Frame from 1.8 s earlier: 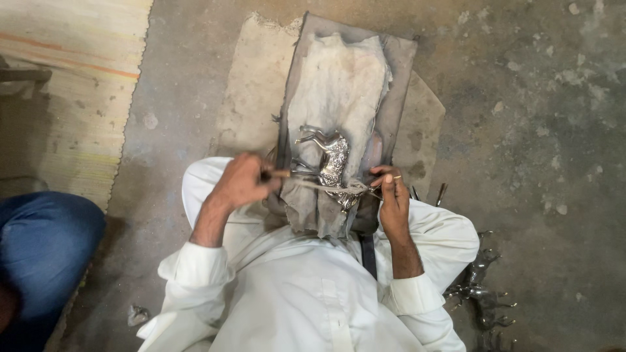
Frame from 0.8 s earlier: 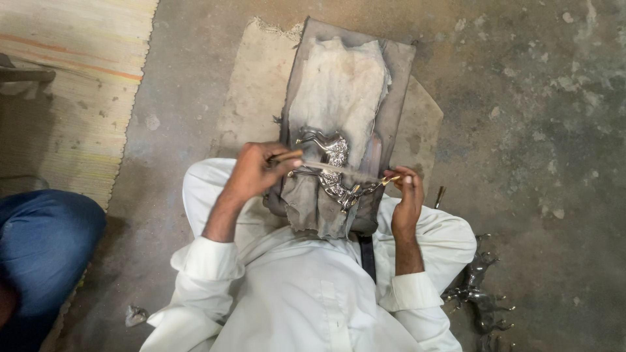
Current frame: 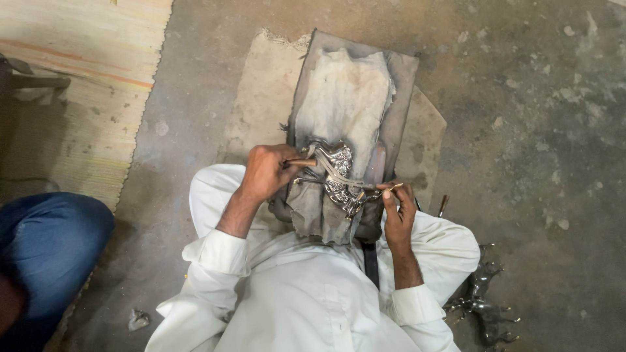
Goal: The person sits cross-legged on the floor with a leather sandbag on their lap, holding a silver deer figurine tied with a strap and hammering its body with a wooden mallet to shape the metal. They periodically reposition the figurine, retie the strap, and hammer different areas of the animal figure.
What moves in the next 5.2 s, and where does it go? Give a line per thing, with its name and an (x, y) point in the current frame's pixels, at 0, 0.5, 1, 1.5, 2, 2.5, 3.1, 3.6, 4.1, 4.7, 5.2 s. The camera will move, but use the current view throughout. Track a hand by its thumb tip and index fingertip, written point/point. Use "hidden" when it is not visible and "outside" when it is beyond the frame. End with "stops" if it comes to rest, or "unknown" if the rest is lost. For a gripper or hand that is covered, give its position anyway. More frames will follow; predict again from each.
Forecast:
small brown chisel: (298, 162) (280, 143) (271, 146) (269, 148) (273, 144) (276, 140) hidden hidden hidden hidden (216, 153)
grey cloth strap: (335, 175) (337, 172) (327, 169) (325, 157) (332, 159) (332, 149) (330, 139) (325, 137) (317, 134) (314, 148) (322, 203)
left hand: (297, 166)/(301, 154) (292, 145)/(294, 137) (283, 151)/(281, 144) (281, 151)/(277, 147) (294, 151)/(291, 141) (297, 135)/(293, 126) (306, 133)/(307, 125) (298, 117)/(299, 113) (301, 120)/(298, 117) (293, 130)/(288, 117) (234, 154)/(230, 144)
right hand: (386, 193)/(379, 188) (384, 194)/(389, 180) (390, 184)/(391, 178) (390, 196)/(391, 194) (379, 193)/(393, 176) (376, 190)/(391, 172) (377, 188)/(390, 171) (375, 187)/(389, 170) (374, 185)/(387, 168) (373, 189)/(387, 172) (380, 219)/(383, 204)

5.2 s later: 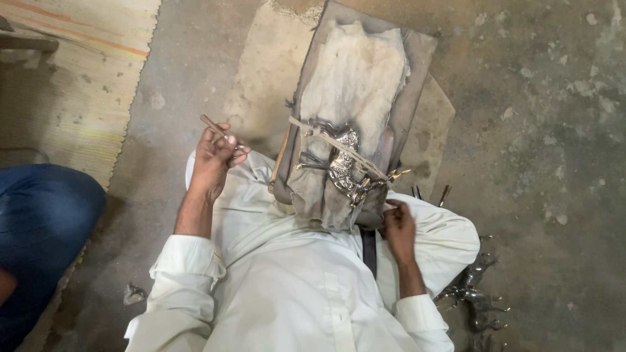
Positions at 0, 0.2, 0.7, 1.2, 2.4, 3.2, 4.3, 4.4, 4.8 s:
dark wooden mallet bar: (369, 251) (370, 257) (414, 229) (444, 210) (459, 206) (464, 194) (455, 143) (464, 155) (456, 129)
small brown chisel: (217, 130) (239, 129) (344, 149) (357, 183) hidden hidden (348, 163) stops
left hand: (236, 133)/(232, 121) (257, 146)/(253, 126) (340, 174)/(342, 159) (339, 188)/(363, 178) (333, 186)/(346, 181) (333, 185)/(345, 174) (346, 184)/(343, 169) stops
right hand: (386, 208)/(389, 193) (361, 226)/(376, 210) (406, 226)/(402, 214) (426, 219)/(448, 209) (452, 220)/(454, 196) (459, 202)/(453, 179) (451, 166)/(449, 139) (453, 159)/(447, 135) (450, 156)/(446, 133)

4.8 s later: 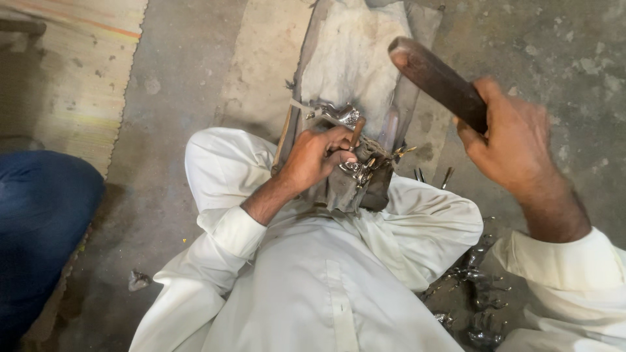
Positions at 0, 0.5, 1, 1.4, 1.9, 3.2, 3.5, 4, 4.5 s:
dark wooden mallet bar: (468, 102) (474, 99) (473, 121) (476, 116) (466, 136) (491, 133) (472, 161) (480, 160) (487, 163)
small brown chisel: (356, 135) (354, 132) (356, 134) (356, 135) (356, 143) (350, 150) (356, 161) stops
left hand: (355, 160)/(353, 142) (356, 155)/(347, 140) (355, 154)/(351, 140) (356, 158)/(349, 141) (356, 163)/(348, 149) (356, 167)/(349, 151) (352, 175)/(351, 170) (355, 171)/(355, 159) (356, 172)/(359, 159)
right hand: (463, 129)/(459, 104) (460, 124)/(465, 96) (463, 127)/(463, 103) (467, 124)/(462, 99) (461, 145)/(454, 124) (470, 149)/(492, 131) (469, 167)/(463, 150) (477, 170)/(475, 153) (481, 175)/(481, 161)

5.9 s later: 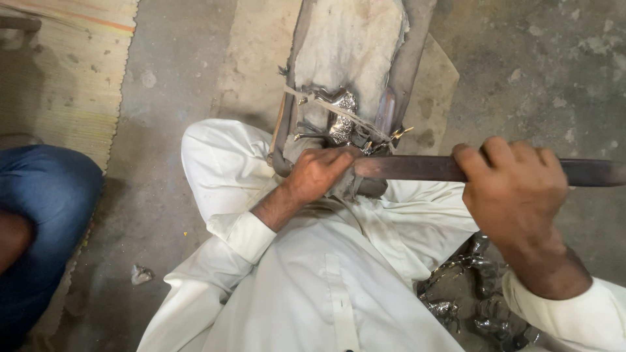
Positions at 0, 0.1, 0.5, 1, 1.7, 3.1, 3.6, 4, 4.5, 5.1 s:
dark wooden mallet bar: (489, 170) (472, 174) (481, 163) (484, 149) (458, 141) (458, 114) (467, 105) (465, 104) (458, 116) (471, 111)
small brown chisel: hidden hidden hidden hidden (343, 126) (341, 124) (351, 121) (350, 120) (348, 128) (356, 130)
left hand: (344, 162)/(355, 151) (344, 162)/(356, 152) (347, 163)/(354, 151) (359, 155)/(349, 147) (346, 143)/(342, 122) (345, 141)/(340, 123) (353, 142)/(348, 124) (355, 141)/(345, 123) (354, 145)/(347, 126) (358, 146)/(352, 128)
right hand: (475, 166)/(468, 152) (472, 169)/(467, 154) (474, 160)/(466, 147) (469, 147)/(459, 132) (445, 152)/(453, 124) (450, 130)/(446, 99) (455, 117)/(452, 89) (456, 114)/(453, 87) (452, 131)/(447, 105) (467, 126)/(461, 102)

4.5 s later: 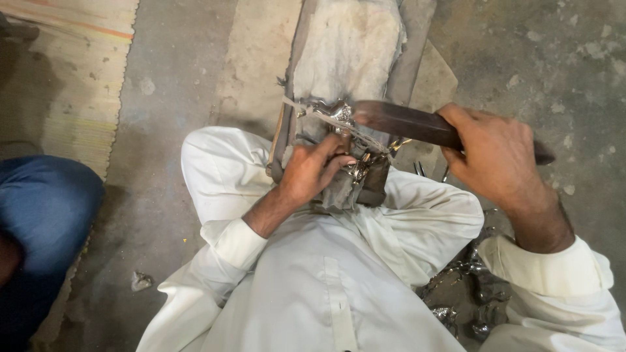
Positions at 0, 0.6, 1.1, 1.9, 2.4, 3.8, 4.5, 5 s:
dark wooden mallet bar: (454, 133) (467, 129) (474, 127) (472, 158) (426, 189) (462, 173) (455, 172) (448, 173)
small brown chisel: (345, 143) (353, 144) (357, 149) (333, 146) (345, 122) (358, 150) stops
left hand: (351, 160)/(344, 142) (355, 160)/(349, 143) (359, 162)/(351, 149) (351, 156)/(338, 147) (342, 148)/(342, 130) (326, 152)/(356, 147) (332, 152)/(356, 148) (319, 150)/(352, 145)
right hand: (448, 147)/(443, 122) (463, 144)/(457, 121) (466, 147)/(466, 121) (467, 170)/(464, 147) (406, 202)/(412, 191) (454, 178)/(462, 158) (445, 181)/(451, 155) (443, 178)/(449, 155)

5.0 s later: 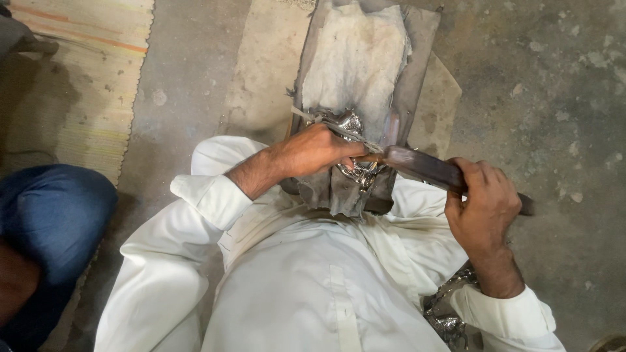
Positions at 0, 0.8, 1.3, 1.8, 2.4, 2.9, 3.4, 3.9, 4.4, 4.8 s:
dark wooden mallet bar: (458, 180) (459, 179) (458, 173) (457, 169) (461, 162) (428, 172) (485, 173) (470, 166) (478, 167) (459, 170)
small brown chisel: (364, 158) (365, 158) (366, 151) (368, 144) (368, 146) (367, 139) (370, 150) stops
left hand: (330, 158)/(363, 153) (334, 155)/(357, 153) (345, 157)/(362, 148) (350, 158)/(359, 145) (351, 159)/(360, 145) (357, 159)/(361, 140) (359, 166)/(363, 149) (354, 161)/(364, 148) (355, 160)/(363, 147) (349, 155)/(362, 145)
right hand: (453, 185)/(459, 162) (450, 182)/(458, 159) (449, 179)/(460, 157) (448, 174)/(460, 158) (442, 169)/(459, 159) (418, 184)/(431, 172) (448, 168)/(466, 159) (457, 178)/(466, 162) (450, 174)/(460, 163) (450, 173)/(464, 160)

